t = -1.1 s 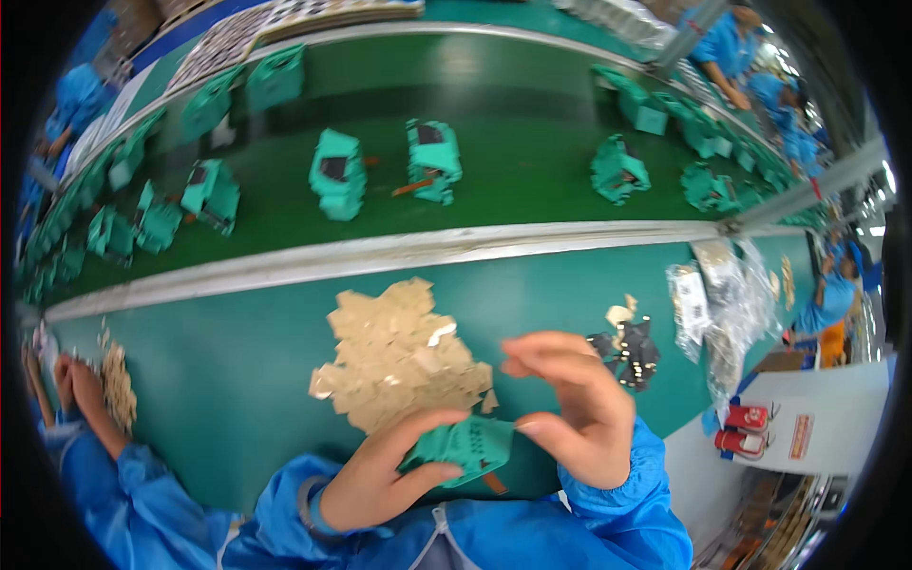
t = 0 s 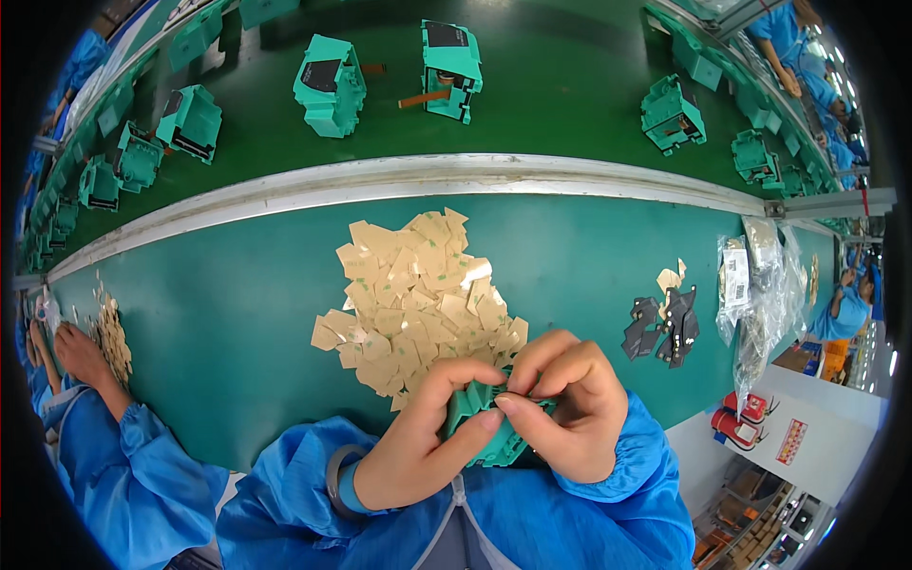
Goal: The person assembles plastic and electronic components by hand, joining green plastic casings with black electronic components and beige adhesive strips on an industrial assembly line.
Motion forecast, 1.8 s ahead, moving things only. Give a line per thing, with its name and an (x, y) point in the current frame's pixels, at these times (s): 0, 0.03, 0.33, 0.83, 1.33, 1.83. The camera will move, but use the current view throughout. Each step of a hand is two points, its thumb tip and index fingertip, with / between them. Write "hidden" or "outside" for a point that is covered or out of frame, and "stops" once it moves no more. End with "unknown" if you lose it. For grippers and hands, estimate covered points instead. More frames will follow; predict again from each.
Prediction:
green plastic casing with ribbon cable: (492, 425) (492, 425) (492, 421) (481, 407) (477, 414) (470, 417)
left hand: (495, 421)/(496, 375) (496, 420)/(496, 374) (495, 416)/(497, 379) (481, 421)/(479, 377) (476, 460)/(453, 407) (471, 469)/(451, 423)
right hand: (499, 405)/(540, 395) (499, 405)/(540, 396) (499, 402)/(537, 396) (488, 417)/(515, 406) (488, 440)/(520, 423) (486, 445)/(516, 433)

